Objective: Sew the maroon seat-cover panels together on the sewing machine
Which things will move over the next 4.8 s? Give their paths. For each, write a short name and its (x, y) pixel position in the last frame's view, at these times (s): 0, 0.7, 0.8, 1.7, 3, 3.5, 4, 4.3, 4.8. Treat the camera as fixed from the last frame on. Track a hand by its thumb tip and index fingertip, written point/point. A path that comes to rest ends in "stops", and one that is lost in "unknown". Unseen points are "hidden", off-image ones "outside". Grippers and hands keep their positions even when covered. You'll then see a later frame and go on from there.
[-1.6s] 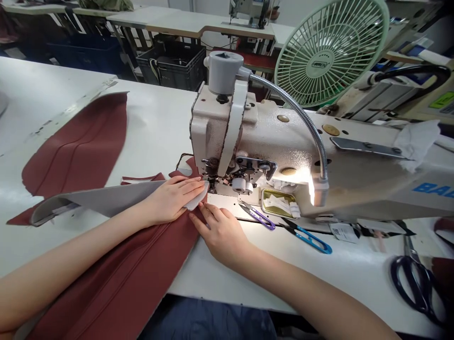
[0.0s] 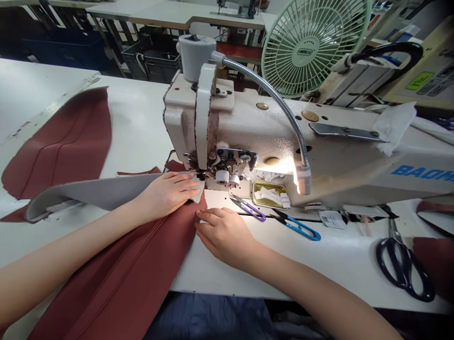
long maroon seat-cover panel: (128, 269) (119, 260) (120, 260) (103, 250) (79, 286) (85, 283) (85, 280) (85, 275) (93, 269)
maroon panel with grey-backed strip: (60, 151) (64, 150) (64, 149) (64, 147) (54, 155) (47, 158) (48, 154) (48, 153) (54, 152)
small white fabric tab: hidden hidden hidden hidden (239, 187) (246, 186) (203, 195) (200, 193) hidden
left hand: (190, 192)/(197, 192) (191, 185)/(195, 188) (191, 183)/(196, 186) (192, 169)/(195, 175) (178, 206)/(184, 209) (180, 203)/(193, 197) (181, 204)/(192, 199) (179, 203)/(190, 195) (175, 202)/(188, 192)
right hand: (199, 230)/(200, 231) (196, 216)/(192, 208) (192, 215)/(190, 204) (184, 206)/(189, 187) (242, 194)/(237, 194) (249, 189)/(247, 193) (208, 206)/(202, 203) (204, 198)/(202, 197) (196, 198)/(197, 195)

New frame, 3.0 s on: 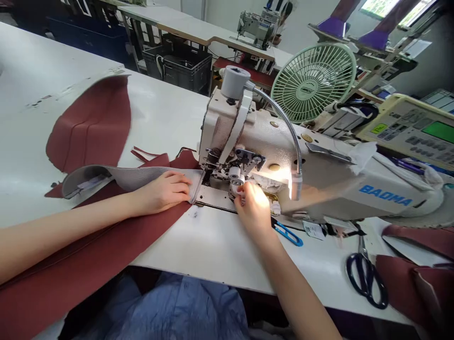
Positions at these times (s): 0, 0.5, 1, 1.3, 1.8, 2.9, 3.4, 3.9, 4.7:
long maroon seat-cover panel: (89, 250) (91, 251) (91, 248) (93, 244) (104, 237) (104, 242) (102, 246) (109, 245) (100, 254)
small white fabric tab: (240, 188) (245, 189) (206, 191) (204, 189) hidden hidden (202, 185) (204, 180) (206, 182)
left hand: (185, 196)/(188, 200) (185, 194)/(198, 191) (186, 195)/(196, 193) (184, 194)/(196, 189) (181, 192)/(195, 186) (187, 197)/(199, 193) (185, 197)/(199, 188) (193, 187)/(205, 179) (191, 211)/(202, 195)
right hand: (242, 194)/(237, 194) (247, 192)/(246, 195) (210, 201)/(204, 198) (207, 193)/(205, 192) (200, 192)/(200, 190) (205, 197)/(205, 194) (204, 197)/(197, 192) (209, 191)/(204, 182) (208, 195)/(204, 191)

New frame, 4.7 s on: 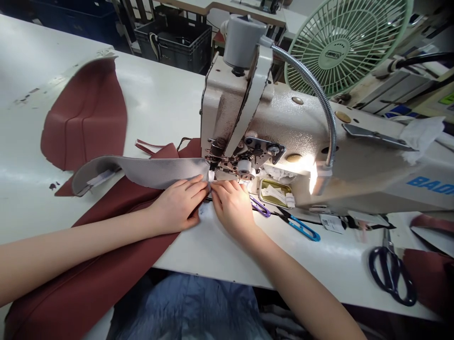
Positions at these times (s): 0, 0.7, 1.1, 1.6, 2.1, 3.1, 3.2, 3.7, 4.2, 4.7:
long maroon seat-cover panel: (103, 260) (97, 236) (94, 232) (103, 225) (96, 196) (105, 135) (105, 139) (108, 137) (105, 138) (125, 142)
maroon panel with grey-backed strip: (87, 121) (82, 117) (75, 114) (54, 106) (75, 99) outside outside stops
left hand: (197, 209)/(208, 191) (199, 186)/(208, 180) (198, 186)/(210, 177) (133, 157)/(156, 146) (38, 107)/(58, 115) outside/(7, 270) outside outside unknown
right hand: (214, 191)/(210, 186) (216, 187)/(213, 173) (216, 187)/(213, 173) (203, 200)/(193, 184) (173, 192)/(166, 184) (183, 167)/(161, 152) (186, 170)/(161, 156) (189, 175)/(166, 163) (188, 177)/(165, 163) (184, 184)/(168, 175)

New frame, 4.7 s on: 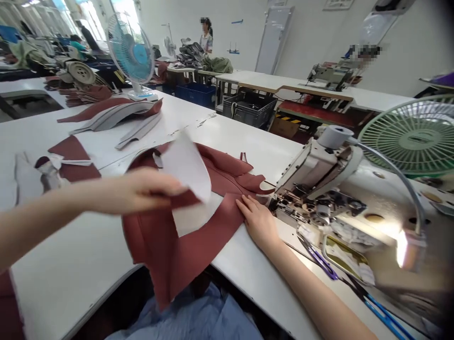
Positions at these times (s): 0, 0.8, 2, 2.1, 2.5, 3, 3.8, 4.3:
long maroon seat-cover panel: (220, 172) (215, 165) (217, 167) (218, 168) (223, 168) (223, 168) (230, 170) (232, 166)
maroon panel with grey-backed strip: (149, 231) (171, 190) (182, 189) (185, 188) (194, 192) (197, 193) (202, 199) (205, 215)
wide white-backed maroon panel: (183, 175) (210, 253) (231, 244) (233, 243) (244, 242) (247, 241) (257, 241) (262, 244)
left hand: (168, 202)/(173, 205) (242, 196)/(239, 193) (257, 203)/(259, 207) (258, 203)/(264, 210) (262, 205)/(271, 213) (265, 205)/(268, 210) (262, 215)/(272, 215) (266, 209)/(265, 211)
right hand: (249, 214)/(238, 203) (246, 224)/(241, 212) (252, 232)/(248, 229) (257, 235)/(253, 233) (265, 237)/(261, 234) (266, 237)/(262, 232) (257, 252)/(253, 254) (260, 248)/(256, 243)

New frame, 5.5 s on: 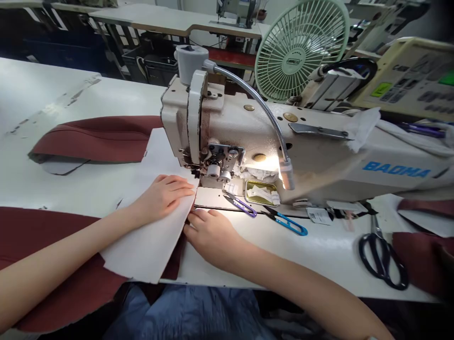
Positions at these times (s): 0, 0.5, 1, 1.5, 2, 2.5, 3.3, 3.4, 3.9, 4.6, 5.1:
long maroon seat-cover panel: (103, 138) (74, 139) (77, 139) (48, 144) (54, 135) (87, 135) (87, 132) (89, 133) (94, 135) (100, 128) (100, 117)
maroon panel with grey-backed strip: (50, 264) (55, 259) (61, 260) (22, 263) (24, 251) (40, 246) (51, 227) (52, 223) (46, 229) (60, 193) (63, 166)
wide white-backed maroon panel: (152, 212) (152, 201) (149, 204) (150, 206) (147, 203) (154, 204) (154, 188) (155, 182) (153, 180) (158, 165) (159, 143)
small white label: hidden hidden (318, 214) (224, 198) (197, 190) (197, 189) hidden hidden hidden hidden hidden
left hand: (177, 196)/(193, 196) (175, 197)/(192, 196) (176, 197)/(192, 197) (176, 196)/(191, 190) (179, 200)/(195, 192) (177, 199)/(195, 192) (181, 186)/(195, 182) (182, 182)/(193, 180) (166, 236)/(188, 217) (179, 207)/(191, 205) (187, 189)/(192, 192)
right hand: (193, 234)/(191, 230) (288, 211)/(285, 207) (319, 222)/(316, 220) (225, 207)/(223, 206) (191, 207)/(184, 202) (198, 210)/(185, 205) (198, 207)/(193, 194) (199, 207)/(195, 196) (185, 241)/(187, 246) (194, 221)/(193, 224) (203, 201)/(199, 199)

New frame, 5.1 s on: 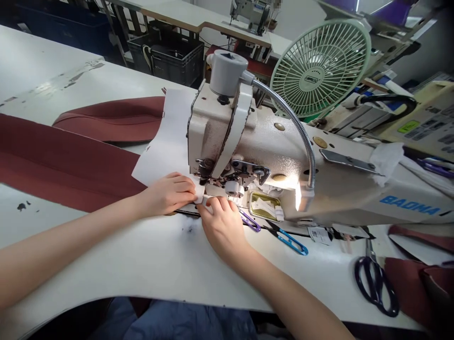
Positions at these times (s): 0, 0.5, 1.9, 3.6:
long maroon seat-cover panel: (117, 118) (112, 102) outside outside
maroon panel with grey-backed strip: (60, 165) (55, 131) outside hidden
wide white-backed maroon panel: (169, 146) (174, 131) (123, 172) (56, 195)
left hand: (192, 198)/(196, 201) (197, 182)/(195, 185) (18, 219)/(4, 190) (130, 282)/(159, 257)
right hand: (207, 211)/(202, 208) (205, 206)/(199, 196) (204, 206)/(196, 197) (202, 284)/(206, 270)

